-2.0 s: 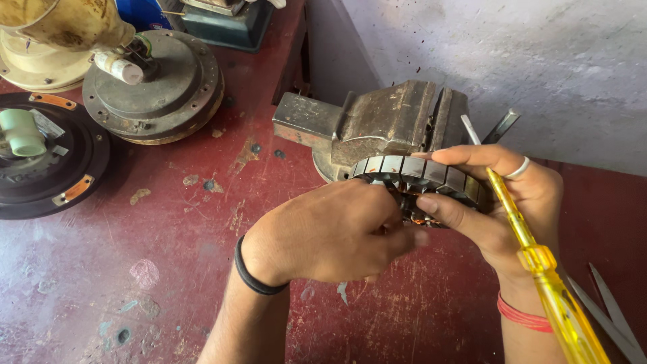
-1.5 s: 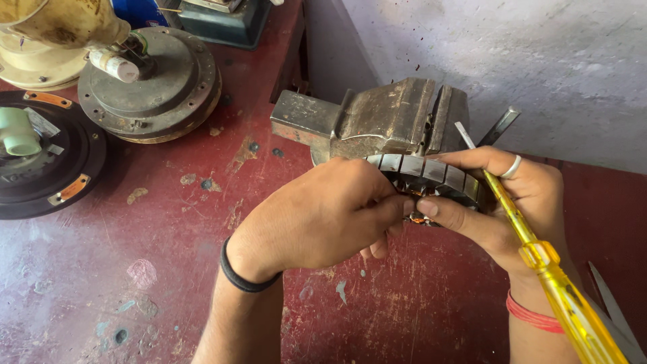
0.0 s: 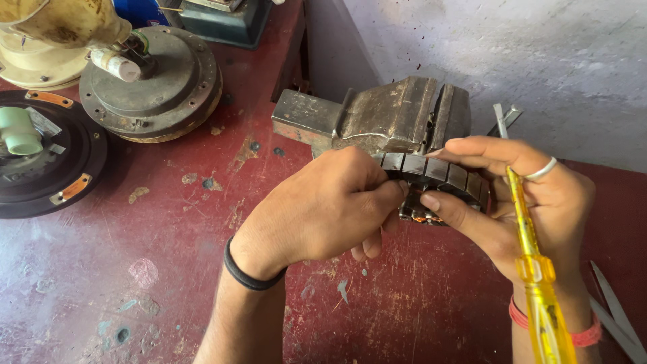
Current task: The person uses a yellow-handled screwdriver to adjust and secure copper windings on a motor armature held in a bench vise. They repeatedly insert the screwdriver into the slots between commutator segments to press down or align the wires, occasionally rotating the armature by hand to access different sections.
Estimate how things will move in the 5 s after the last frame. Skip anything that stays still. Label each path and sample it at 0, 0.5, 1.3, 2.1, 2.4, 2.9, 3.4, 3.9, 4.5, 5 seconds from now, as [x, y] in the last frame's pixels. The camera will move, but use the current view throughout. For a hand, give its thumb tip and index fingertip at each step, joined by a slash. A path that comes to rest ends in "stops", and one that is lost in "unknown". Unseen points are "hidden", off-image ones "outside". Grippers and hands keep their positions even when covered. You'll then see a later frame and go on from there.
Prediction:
yellow-handled screwdriver: [535, 268] [541, 267] [519, 265] [513, 267] [511, 270] [526, 281] [512, 308] [545, 293] [520, 280] [544, 263]
thin copper wire strand: hidden [354, 296] hidden hidden hidden hidden hidden hidden hidden [374, 286]
left hand: [398, 186]/[382, 232] [404, 196]/[389, 234] [380, 242]/[391, 257] [377, 241]/[407, 253] [382, 251]/[411, 266] outside [447, 338]/[417, 345] [409, 163]/[399, 202] [409, 167]/[395, 205] [423, 199]/[401, 236]
right hand: [433, 191]/[452, 141] [434, 195]/[450, 148] [420, 198]/[437, 148] [422, 194]/[439, 143] [426, 195]/[441, 146] [430, 203]/[445, 154] [423, 243]/[420, 211] [436, 200]/[450, 173] [424, 197]/[440, 156] [433, 185]/[443, 146]

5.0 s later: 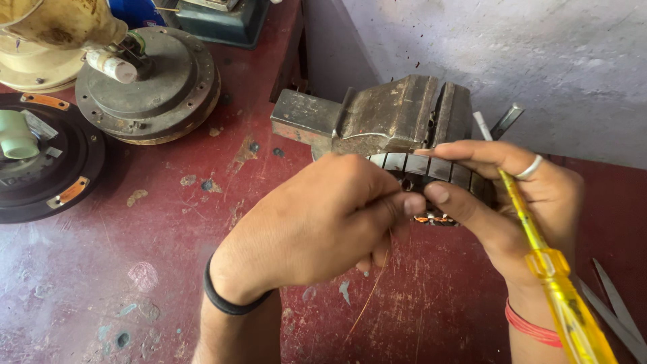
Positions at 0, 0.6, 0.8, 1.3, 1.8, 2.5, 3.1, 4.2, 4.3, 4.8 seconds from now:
yellow-handled screwdriver: [546, 263] [565, 273] [586, 275] [597, 294] [590, 299] [572, 299] [551, 284] [548, 263] [552, 262] [540, 261]
thin copper wire strand: [374, 288] hidden hidden hidden hidden hidden hidden hidden hidden [387, 287]
left hand: [423, 200]/[401, 237] [432, 169]/[411, 213] [425, 325]/[416, 330] [403, 259]/[400, 256] [408, 314]/[407, 335] [411, 154]/[410, 186] [408, 156]/[401, 199] [406, 198]/[386, 225] [411, 204]/[386, 226] [400, 223]/[378, 243]
right hand: [433, 185]/[442, 146] [454, 181]/[455, 170] [451, 192]/[452, 184] [459, 213]/[458, 207] [439, 218]/[446, 197] [441, 200]/[465, 161] [432, 200]/[445, 151] [430, 193]/[438, 152] [433, 189]/[440, 152] [424, 198]/[435, 156]

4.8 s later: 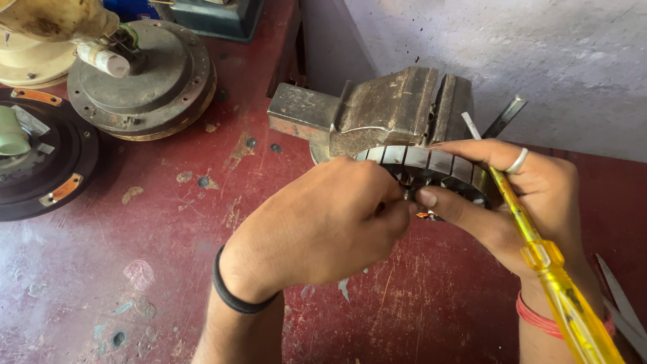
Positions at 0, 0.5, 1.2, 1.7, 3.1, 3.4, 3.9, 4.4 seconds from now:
yellow-handled screwdriver: [541, 255] [532, 258] [504, 258] outside [507, 253] [475, 261] [459, 363] [459, 363]
thin copper wire strand: [387, 283] [366, 317] [436, 259] hidden [407, 299] hidden hidden hidden
left hand: [400, 219]/[378, 239] [401, 264]/[376, 273] [404, 187]/[381, 168] [411, 196]/[435, 140] [397, 308]/[420, 311] outside outside [316, 299]/[329, 295]
right hand: [423, 194]/[435, 152] [421, 199]/[434, 149] [418, 191]/[431, 155] [534, 156]/[533, 113] [511, 209]/[516, 214] [492, 233]/[503, 214] [450, 270]/[426, 256] outside

